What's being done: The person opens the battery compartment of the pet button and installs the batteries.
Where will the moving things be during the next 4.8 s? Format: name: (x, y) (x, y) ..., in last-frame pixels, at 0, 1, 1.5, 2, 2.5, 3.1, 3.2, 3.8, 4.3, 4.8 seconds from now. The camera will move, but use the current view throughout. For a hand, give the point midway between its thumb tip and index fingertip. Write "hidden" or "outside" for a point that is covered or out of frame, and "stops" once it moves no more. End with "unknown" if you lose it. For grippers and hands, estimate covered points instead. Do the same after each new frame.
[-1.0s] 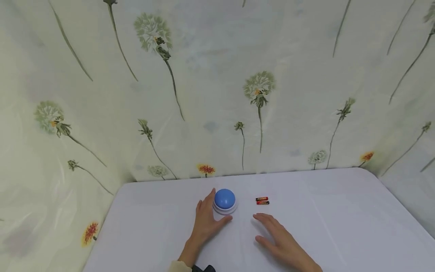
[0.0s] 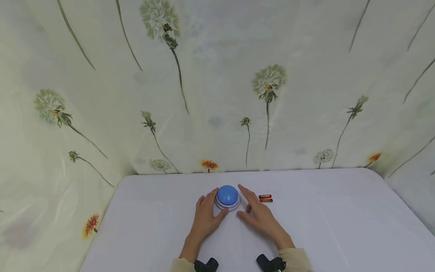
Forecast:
blue and white pet button: (228, 198) (229, 200) (229, 200) (228, 200) (229, 201) (231, 207) stops
left hand: (231, 196) (232, 198) (232, 201) (228, 198) (229, 199) (234, 202) (236, 203) stops
right hand: (246, 198) (241, 198) (243, 196) (245, 195) (244, 196) (245, 196) (246, 195) (246, 197) (245, 209) (245, 210)

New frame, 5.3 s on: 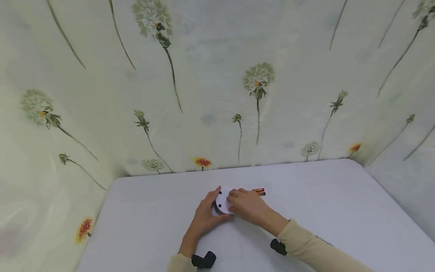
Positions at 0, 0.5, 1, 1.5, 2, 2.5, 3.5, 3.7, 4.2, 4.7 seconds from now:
right hand: (238, 202) (239, 200) (237, 200) (239, 203) (239, 202) (236, 204) (235, 201) (237, 202) (237, 204) (243, 210)

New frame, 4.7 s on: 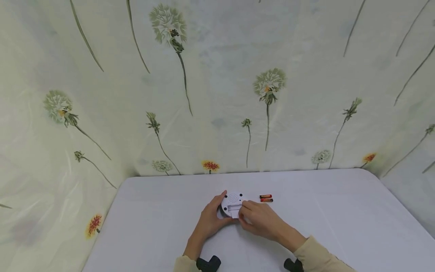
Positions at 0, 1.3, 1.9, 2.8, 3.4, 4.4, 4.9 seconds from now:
white battery cover: (237, 214) (245, 230) (250, 238) (250, 243) stops
right hand: (249, 216) (257, 231) (261, 239) (262, 243) (277, 209) (280, 199) (278, 199)

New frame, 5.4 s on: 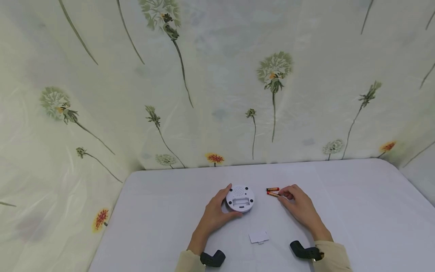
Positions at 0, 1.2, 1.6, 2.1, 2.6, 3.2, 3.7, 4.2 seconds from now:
red and black battery: (274, 194) (267, 192) (261, 194) (256, 196) (251, 199) (249, 200) (247, 200) (242, 201)
right hand: (285, 194) (278, 190) (272, 191) (267, 194) (261, 197) (259, 197) (258, 198) (254, 198)

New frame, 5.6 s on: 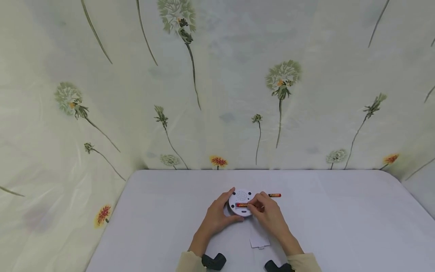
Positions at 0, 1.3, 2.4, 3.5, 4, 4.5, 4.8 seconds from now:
right hand: (256, 204) (256, 203) (266, 197) (279, 192) (278, 194) stops

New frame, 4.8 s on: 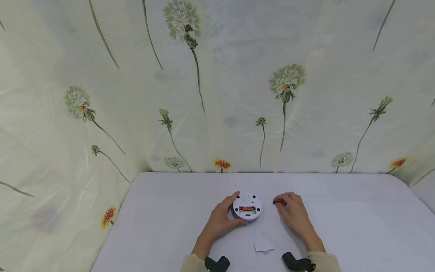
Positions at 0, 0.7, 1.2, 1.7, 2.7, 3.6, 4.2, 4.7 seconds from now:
red and black battery: (279, 202) (278, 201) (274, 201) (272, 199) (260, 203) (256, 204) (253, 205) (250, 206)
right hand: (282, 200) (281, 199) (277, 199) (275, 198) (264, 201) (260, 203) (257, 203) (254, 205)

